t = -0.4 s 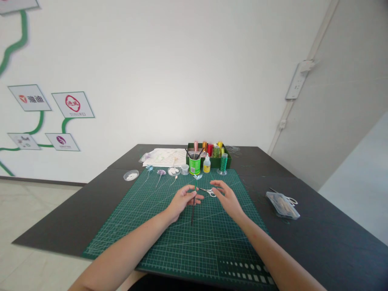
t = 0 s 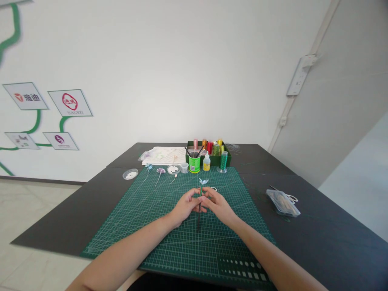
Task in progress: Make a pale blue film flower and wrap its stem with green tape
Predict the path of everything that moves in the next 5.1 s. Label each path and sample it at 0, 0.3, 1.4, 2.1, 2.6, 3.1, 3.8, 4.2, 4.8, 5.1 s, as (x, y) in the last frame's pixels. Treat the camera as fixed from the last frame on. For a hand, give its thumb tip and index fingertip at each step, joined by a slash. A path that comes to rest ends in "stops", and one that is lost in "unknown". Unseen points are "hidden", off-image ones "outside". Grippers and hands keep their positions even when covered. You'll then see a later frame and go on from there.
small peach flower bud on wire: (175, 176) (175, 176) (175, 176) (185, 177) (192, 177) (206, 186) (206, 188) stops
left hand: (206, 197)/(204, 197) (206, 197)/(204, 196) (183, 184)/(182, 180) unknown
right hand: (200, 197)/(199, 192) (203, 194)/(202, 193) (204, 192)/(205, 195) (204, 192)/(205, 195) (204, 192)/(206, 195) (204, 192)/(205, 196) (203, 193)/(204, 197) (203, 193)/(203, 198) (202, 194)/(206, 201) (201, 197)/(204, 203)

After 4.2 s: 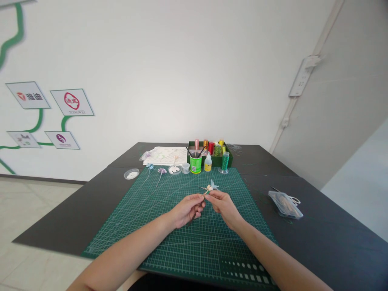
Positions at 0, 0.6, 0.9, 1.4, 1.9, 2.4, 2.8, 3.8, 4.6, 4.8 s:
pale blue film flower on dark stem: (204, 198) (205, 202) (204, 203) (203, 199) (202, 195) (199, 193) (207, 210) (198, 191) stops
small peach flower bud on wire: (209, 189) (207, 189) (206, 190) (207, 193) (205, 189) (202, 189) (214, 212) (204, 187) stops
left hand: (207, 196)/(205, 201) (208, 199)/(209, 201) (206, 194)/(208, 202) (207, 196)/(204, 205) (203, 192)/(205, 201) (200, 190)/(200, 199) (210, 211)/(209, 220) (199, 189)/(198, 190) (198, 188)/(197, 191) (200, 189)/(199, 193)
right hand: (204, 194)/(204, 199) (204, 195)/(207, 202) (202, 198)/(205, 204) (201, 199)/(204, 204) (204, 194)/(203, 196) (206, 197)/(207, 202) (215, 187)/(209, 191) (209, 195)/(207, 198) (211, 188)/(209, 190) (205, 196)/(201, 190)

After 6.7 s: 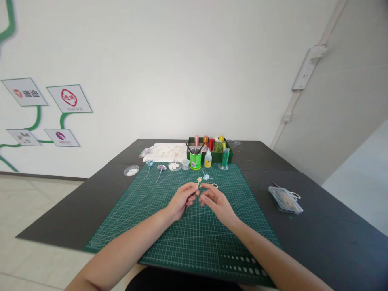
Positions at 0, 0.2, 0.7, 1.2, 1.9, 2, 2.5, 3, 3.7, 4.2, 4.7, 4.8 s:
pale blue film flower on dark stem: (198, 188) (197, 187) (202, 198) (210, 211) (201, 192) (199, 189) (193, 182) (196, 188) (209, 207) (207, 202) (200, 190) (199, 188)
small peach flower bud on wire: (199, 180) (198, 179) (207, 196) (217, 212) (208, 189) (205, 186) (197, 178) (200, 185) (217, 207) (215, 201) (205, 185) (204, 183)
left hand: (200, 186)/(197, 191) (199, 186)/(196, 191) (207, 198)/(203, 202) (212, 212)/(212, 216) (203, 193)/(201, 188) (201, 190)/(199, 185) (195, 183)/(194, 183) (195, 190)/(198, 190) (209, 210)/(211, 211) (207, 204)/(208, 204) (200, 191)/(204, 186) (199, 189)/(203, 186)
right hand: (202, 195)/(200, 187) (204, 192)/(202, 196) (208, 194)/(204, 197) (211, 185)/(206, 186) (207, 192)/(205, 195) (207, 193)/(205, 196) (206, 200)/(205, 204) (207, 206)/(205, 209) (212, 184)/(207, 186) (211, 185)/(207, 186) (207, 193)/(206, 196) (208, 191)/(205, 195)

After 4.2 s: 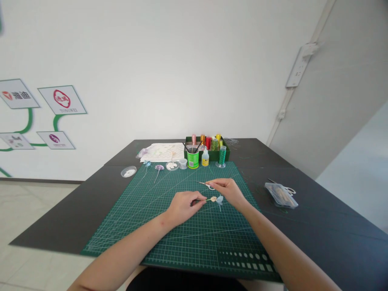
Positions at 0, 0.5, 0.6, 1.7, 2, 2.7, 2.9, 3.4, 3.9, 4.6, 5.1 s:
pale blue film flower on dark stem: (205, 200) (198, 189) (197, 186) (193, 183) (195, 188) (206, 209) (207, 209) (204, 198) (194, 184) (188, 180) (195, 193)
small peach flower bud on wire: (213, 199) (203, 184) (201, 182) (195, 177) (199, 184) (214, 207) (214, 208) (210, 197) (198, 178) (192, 175) (199, 190)
left hand: (205, 202)/(206, 202) (198, 190)/(201, 184) (197, 188)/(200, 185) (194, 184)/(196, 182) (197, 189)/(199, 189) (208, 212)/(208, 214) (208, 212)/(208, 214) (204, 201)/(205, 201) (195, 185)/(197, 182) (189, 182)/(191, 179) (193, 195)/(197, 196)
right hand: (209, 184)/(205, 184) (205, 191)/(204, 195) (205, 190)/(203, 193) (199, 193)/(192, 187) (200, 194)/(193, 196) (207, 186)/(201, 188) (207, 186)/(202, 188) (208, 189)/(206, 194) (206, 198)/(204, 201) (208, 201)/(205, 205) (207, 204)/(204, 209)

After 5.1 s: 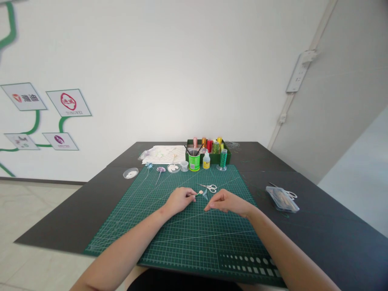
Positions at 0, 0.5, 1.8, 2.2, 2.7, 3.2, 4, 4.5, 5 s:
pale blue film flower on dark stem: (196, 195) (202, 206) (205, 202) (208, 208) (209, 210) (207, 204) (191, 180) (196, 189) (203, 201)
small peach flower bud on wire: (200, 192) (208, 204) (212, 198) (214, 204) (215, 207) (214, 200) (195, 175) (201, 184) (209, 198)
left hand: (194, 197)/(198, 198) (199, 207)/(204, 210) (206, 204)/(205, 206) (208, 210)/(206, 212) (209, 212)/(207, 215) (207, 206)/(206, 208) (191, 183)/(192, 177) (196, 191)/(198, 191) (202, 203)/(204, 207)
right hand: (208, 206)/(205, 212) (211, 189)/(202, 188) (212, 179)/(203, 189) (215, 179)/(202, 186) (215, 181)/(202, 186) (213, 180)/(205, 192) (208, 187)/(203, 200) (209, 193)/(201, 201) (213, 186)/(204, 191)

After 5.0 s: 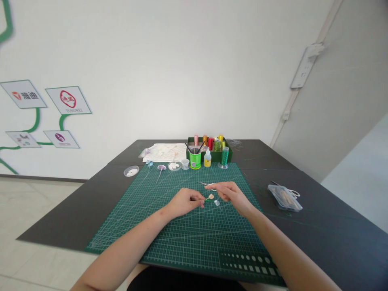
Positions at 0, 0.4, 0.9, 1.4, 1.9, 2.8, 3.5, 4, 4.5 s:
pale blue film flower on dark stem: (204, 200) (199, 191) (198, 189) (205, 204) (205, 199) (196, 182) (196, 184) (202, 195) (210, 211)
small peach flower bud on wire: (210, 196) (204, 185) (203, 185) (212, 201) (212, 195) (199, 177) (199, 178) (208, 193) (217, 210)
left hand: (203, 202)/(205, 205) (199, 193)/(201, 196) (198, 191)/(200, 193) (204, 206)/(207, 209) (203, 201)/(207, 201) (197, 184)/(199, 184) (198, 184)/(198, 185) (202, 197)/(204, 201) (210, 213)/(212, 216)
right hand: (214, 185)/(205, 189) (215, 190)/(207, 204) (217, 188)/(210, 204) (215, 181)/(204, 191) (215, 178)/(205, 190) (225, 170)/(214, 186) (199, 196)/(196, 189) (207, 189)/(203, 195) (211, 184)/(206, 186)

